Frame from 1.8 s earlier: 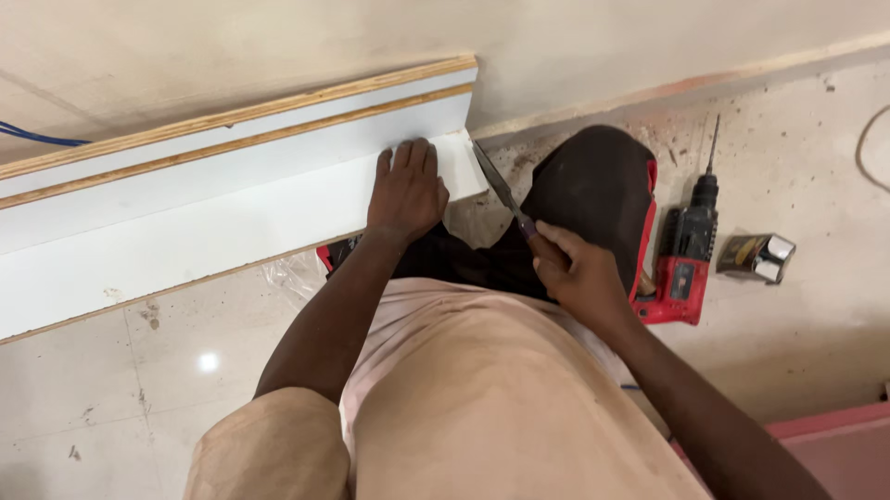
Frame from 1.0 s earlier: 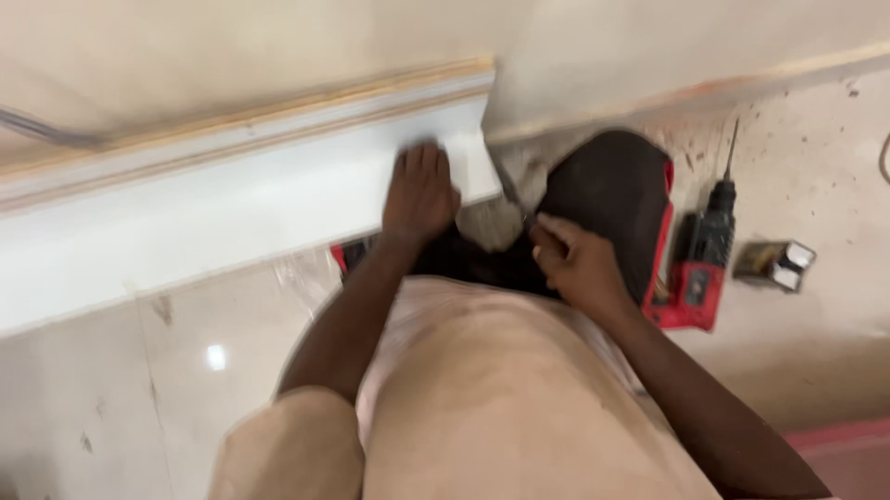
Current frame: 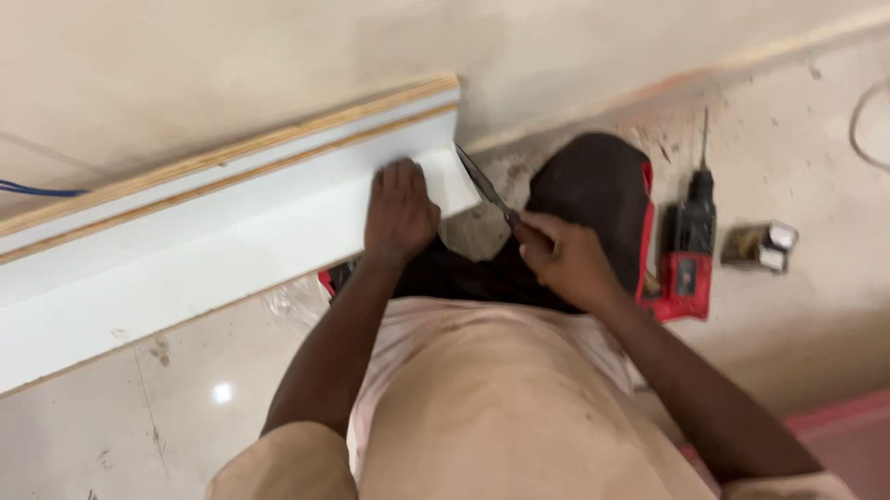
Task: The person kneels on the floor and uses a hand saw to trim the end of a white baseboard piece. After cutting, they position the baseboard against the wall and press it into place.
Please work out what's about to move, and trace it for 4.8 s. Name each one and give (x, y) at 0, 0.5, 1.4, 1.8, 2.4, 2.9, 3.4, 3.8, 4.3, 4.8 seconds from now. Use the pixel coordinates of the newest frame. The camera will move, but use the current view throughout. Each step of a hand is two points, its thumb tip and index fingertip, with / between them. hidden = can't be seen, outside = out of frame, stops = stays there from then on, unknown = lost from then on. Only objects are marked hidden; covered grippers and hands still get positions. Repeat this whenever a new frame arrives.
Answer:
metal hand file with brown wooden handle: (502, 207) (498, 206) (514, 204) (505, 202) (504, 195) (503, 198) (524, 226) (505, 207) (505, 206) (497, 201)
right hand: (522, 246)/(520, 214) (514, 244)/(511, 216) (541, 249)/(534, 209) (528, 247)/(526, 210) (530, 235)/(522, 199) (525, 238)/(520, 204) (553, 271)/(546, 229) (527, 248)/(522, 209) (532, 251)/(526, 214) (516, 241)/(512, 206)

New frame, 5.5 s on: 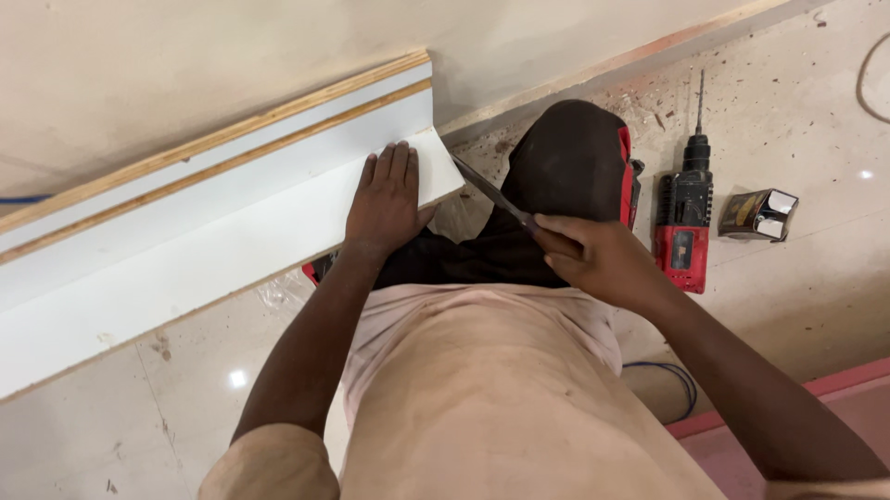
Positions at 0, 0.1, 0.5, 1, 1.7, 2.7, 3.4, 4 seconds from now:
metal hand file with brown wooden handle: (517, 214) (515, 205) (512, 205) (519, 201) (505, 190) (528, 243) (510, 231) (523, 235)
left hand: (435, 205)/(409, 149) (434, 206)/(409, 148) (435, 205)/(408, 149) (433, 200)/(408, 144) (432, 206)/(407, 147) (499, 217)/(487, 238) (491, 194)/(494, 217) (493, 196)/(501, 223)
right hand: (550, 261)/(541, 216) (545, 251)/(538, 207) (544, 250)/(535, 209) (554, 246)/(542, 201) (534, 231)/(524, 186) (573, 300)/(559, 253) (544, 289)/(538, 241) (565, 287)/(548, 238)

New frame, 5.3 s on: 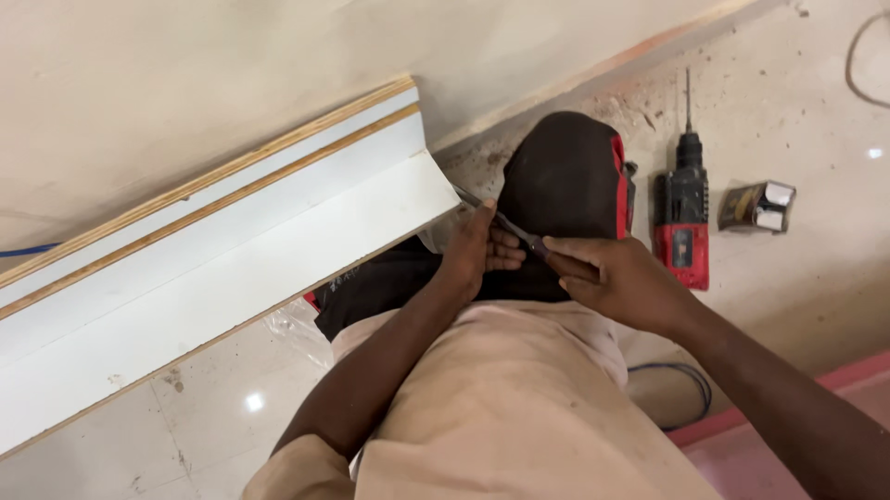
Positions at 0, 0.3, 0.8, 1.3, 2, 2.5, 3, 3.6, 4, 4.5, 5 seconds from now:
metal hand file with brown wooden handle: (523, 235) (521, 236) (523, 229) (527, 237) (516, 233) (507, 223) (505, 216) (496, 216) (529, 245) (529, 244) (519, 239)
left hand: (490, 191)/(511, 220) (489, 192)/(509, 224) (493, 193)/(506, 217) (487, 192)/(507, 219) (486, 191)/(504, 222) (491, 195)/(508, 226) (486, 195)/(504, 228) (478, 191)/(496, 220) (516, 215)/(527, 254) (512, 214)/(526, 251) (500, 210)/(516, 245)
right hand: (566, 282)/(548, 235) (563, 285)/(546, 240) (559, 277)/(548, 234) (568, 286)/(552, 238) (562, 286)/(548, 240) (543, 275)/(534, 229) (540, 262)/(531, 219) (531, 262)/(522, 222) (571, 299)/(560, 253) (571, 295)/(556, 250) (561, 288)/(546, 239)

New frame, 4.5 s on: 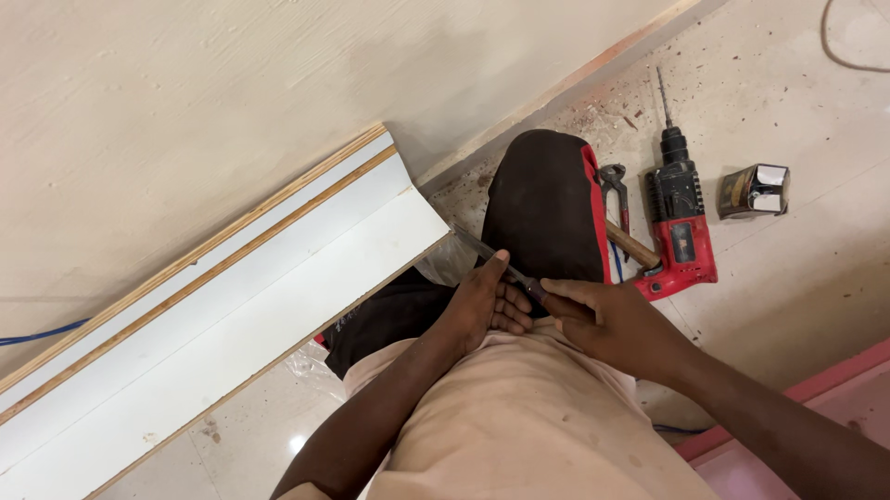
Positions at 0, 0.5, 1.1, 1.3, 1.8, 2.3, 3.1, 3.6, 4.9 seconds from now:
metal hand file with brown wooden handle: (520, 276) (512, 273) (479, 247) (477, 245) (471, 239) (464, 240) (466, 231) (458, 194) (438, 139)
left hand: (502, 249)/(522, 282) (492, 246)/(514, 277) (488, 239)/(501, 264) (483, 236)/(497, 259) (477, 233)/(489, 253) (470, 226)/(481, 248) (475, 223)/(486, 248) (466, 208)/(459, 162) (447, 155)/(436, 127)
right hand: (563, 325)/(546, 280) (554, 318)/(535, 271) (516, 283)/(497, 258) (503, 274)/(489, 243) (504, 274)/(488, 238) (487, 269)/(474, 232) (498, 281)/(492, 238) (492, 187)/(476, 184) (429, 73)/(438, 113)

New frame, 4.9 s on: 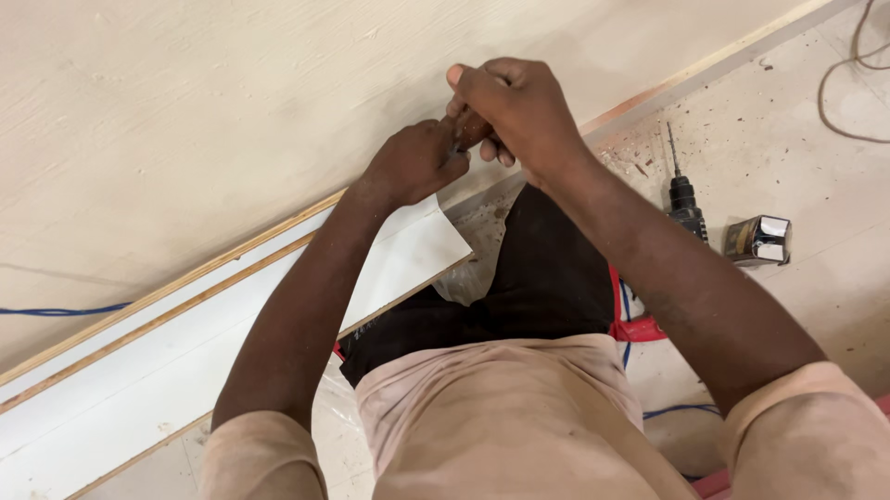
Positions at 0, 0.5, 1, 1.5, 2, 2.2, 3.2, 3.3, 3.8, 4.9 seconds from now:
metal hand file with brown wooden handle: (456, 142) (455, 141) (455, 146) (454, 148) (454, 143) (449, 149) (447, 159) (452, 147) (458, 141) (449, 150)
left hand: (463, 160)/(453, 134) (464, 167)/(451, 151) (464, 168)/(452, 149) (464, 164)/(448, 153) (459, 166)/(445, 147) (460, 163)/(446, 133) (459, 170)/(447, 147) stops
right hand: (454, 70)/(459, 113) (468, 77)/(465, 113) (468, 85)/(463, 120) (461, 87)/(458, 117) (471, 76)/(468, 109) (464, 82)/(458, 118) (462, 93)/(457, 125) (473, 84)/(468, 114) (480, 76)/(474, 109) (472, 87)/(458, 120)

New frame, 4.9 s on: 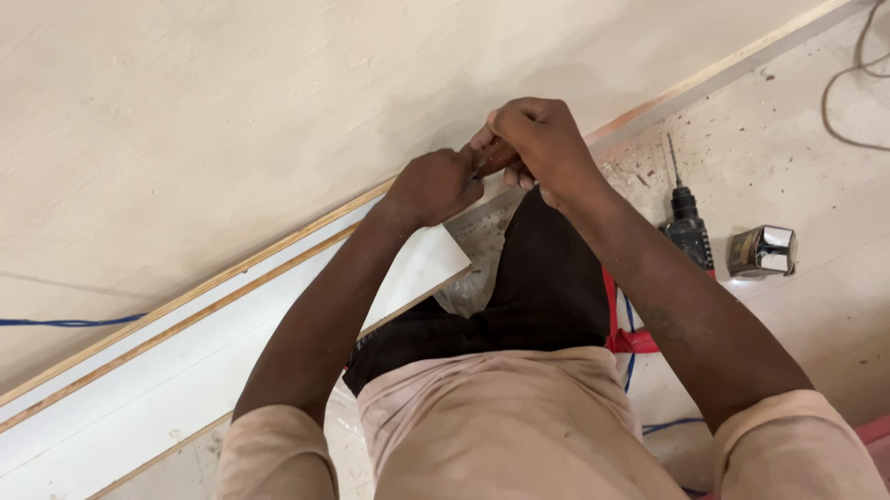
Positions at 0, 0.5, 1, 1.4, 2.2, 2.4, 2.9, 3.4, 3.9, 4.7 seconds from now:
metal hand file with brown wooden handle: (471, 169) (475, 172) (473, 179) (474, 177) (482, 217) (496, 246) (514, 227) (513, 203) (507, 189) (492, 181)
left hand: (480, 189)/(467, 169) (483, 192)/(468, 178) (480, 201)/(470, 175) (477, 198)/(467, 177) (481, 224)/(477, 205) (498, 263)/(501, 246) (491, 212)/(493, 216) (463, 173)/(480, 188) (462, 165)/(475, 192) (456, 164)/(475, 175)
right hand: (495, 112)/(481, 142) (502, 120)/(485, 144) (501, 127)/(486, 149) (500, 125)/(490, 154) (494, 191)/(481, 201) (541, 278)/(517, 245) (551, 290)/(548, 243) (563, 239)/(552, 204) (563, 213)/(545, 184) (523, 185)/(507, 162)

